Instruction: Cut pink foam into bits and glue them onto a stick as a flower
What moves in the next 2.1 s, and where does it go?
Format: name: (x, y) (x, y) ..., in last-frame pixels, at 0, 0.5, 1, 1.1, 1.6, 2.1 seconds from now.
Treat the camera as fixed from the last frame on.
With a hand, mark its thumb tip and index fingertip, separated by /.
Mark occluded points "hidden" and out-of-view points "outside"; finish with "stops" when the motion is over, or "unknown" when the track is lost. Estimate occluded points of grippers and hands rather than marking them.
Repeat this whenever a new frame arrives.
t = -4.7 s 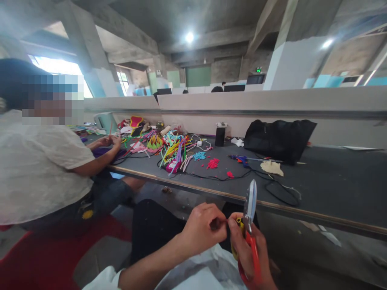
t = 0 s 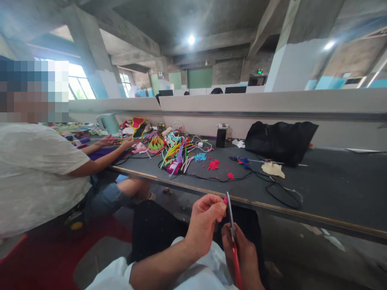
red and yellow handled scissors: (233, 234) (252, 229) (253, 230) (253, 231) (237, 234) (234, 229)
small pink foam piece: (226, 201) (227, 223) (228, 229) (231, 227) (225, 199) (227, 195)
left hand: (226, 206)/(224, 211) (224, 228)/(225, 228) (227, 232)/(226, 233) (230, 232)/(228, 234) (224, 204)/(223, 208) (228, 199)/(226, 201)
right hand: (224, 232)/(222, 235) (233, 226)/(229, 223) unknown

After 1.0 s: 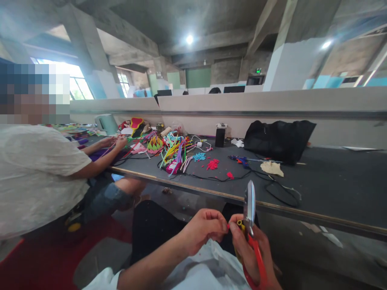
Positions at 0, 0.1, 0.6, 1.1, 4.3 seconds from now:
red and yellow handled scissors: (252, 227) (252, 228) (236, 231) (234, 226) (243, 219)
small pink foam piece: (228, 226) (231, 225) (224, 198) (226, 193) hidden
left hand: (227, 229)/(226, 231) (230, 229)/(228, 232) (224, 202)/(223, 206) (227, 197)/(226, 199) (207, 178)/(206, 180)

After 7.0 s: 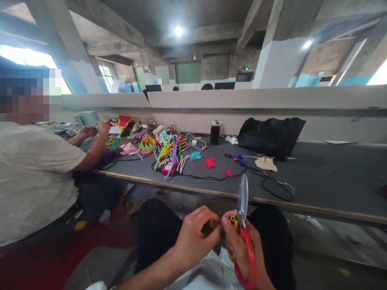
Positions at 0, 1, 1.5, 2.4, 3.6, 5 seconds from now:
red and yellow handled scissors: (242, 222) (229, 234) (228, 234) (229, 235) (248, 228) (229, 232)
small pink foam piece: (221, 223) (217, 202) (217, 201) (218, 202) (228, 228) (220, 200)
left hand: (217, 225)/(220, 231) (218, 206)/(216, 208) (218, 207)/(216, 208) (219, 208)/(217, 209) (226, 230)/(226, 233) (221, 204)/(219, 207)
right hand: (224, 222)/(223, 224) (222, 233)/(224, 229) (224, 234)/(225, 229) (226, 234)/(226, 231) (232, 226)/(229, 229) (225, 232)/(225, 233)

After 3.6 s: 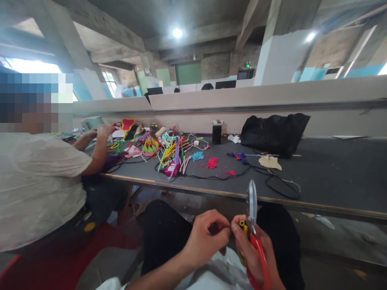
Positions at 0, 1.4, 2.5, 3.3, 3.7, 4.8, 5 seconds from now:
red and yellow handled scissors: (252, 228) (233, 232) (235, 235) (235, 235) (235, 235) (242, 231) (240, 225)
small pink foam piece: (231, 228) (222, 200) (224, 205) (217, 169) (215, 161) hidden hidden
left hand: (229, 230)/(229, 233) (223, 204)/(221, 208) (225, 206)/(223, 211) (219, 203)/(219, 204) (219, 165)/(217, 160) (221, 181)/(222, 184) (223, 194)/(221, 196)
right hand: (234, 226)/(232, 229) (229, 232)/(229, 233) (227, 232)/(226, 229) unknown

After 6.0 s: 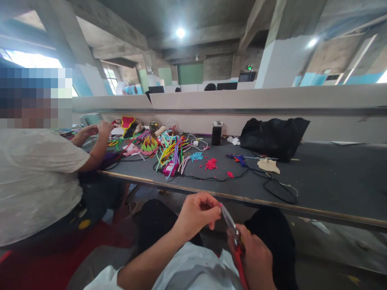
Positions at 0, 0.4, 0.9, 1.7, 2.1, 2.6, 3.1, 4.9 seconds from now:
red and yellow handled scissors: (236, 237) (237, 238) (246, 237) (252, 232) (235, 237) (235, 236) (236, 238) (255, 232)
small pink foam piece: (221, 205) (223, 205) (227, 215) (233, 229) (223, 199) (225, 202) (226, 204) hidden
left hand: (221, 210)/(218, 211) (223, 208)/(219, 211) (225, 235)/(229, 236) (228, 231)/(230, 235) (224, 205)/(222, 208) (228, 207)/(226, 211) (227, 209)/(226, 211) (231, 233)/(233, 237)
right hand: (232, 234)/(234, 231) (234, 235)/(234, 234) (231, 236)/(229, 237) (238, 230)/(232, 230) (225, 236)/(227, 233) (226, 234)/(228, 234) (226, 236)/(228, 236) (238, 227)/(237, 229)

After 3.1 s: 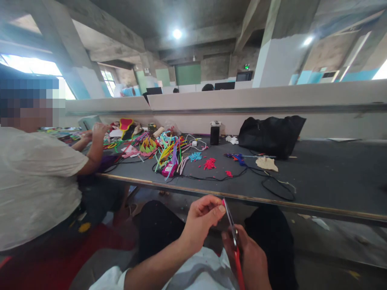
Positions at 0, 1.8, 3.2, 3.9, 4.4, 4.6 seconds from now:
red and yellow handled scissors: (235, 236) (253, 229) (231, 233) (251, 236) stops
small pink foam piece: (224, 203) hidden (220, 200) (230, 230) hidden hidden
left hand: (225, 207)/(224, 210) (229, 231)/(231, 235) (222, 204)/(221, 206) (228, 234)/(229, 235) (229, 235)/(232, 242) (229, 235)/(233, 242)
right hand: (225, 234)/(228, 235) (236, 225)/(235, 228) (223, 234)/(224, 236) (235, 233)/(231, 231) stops

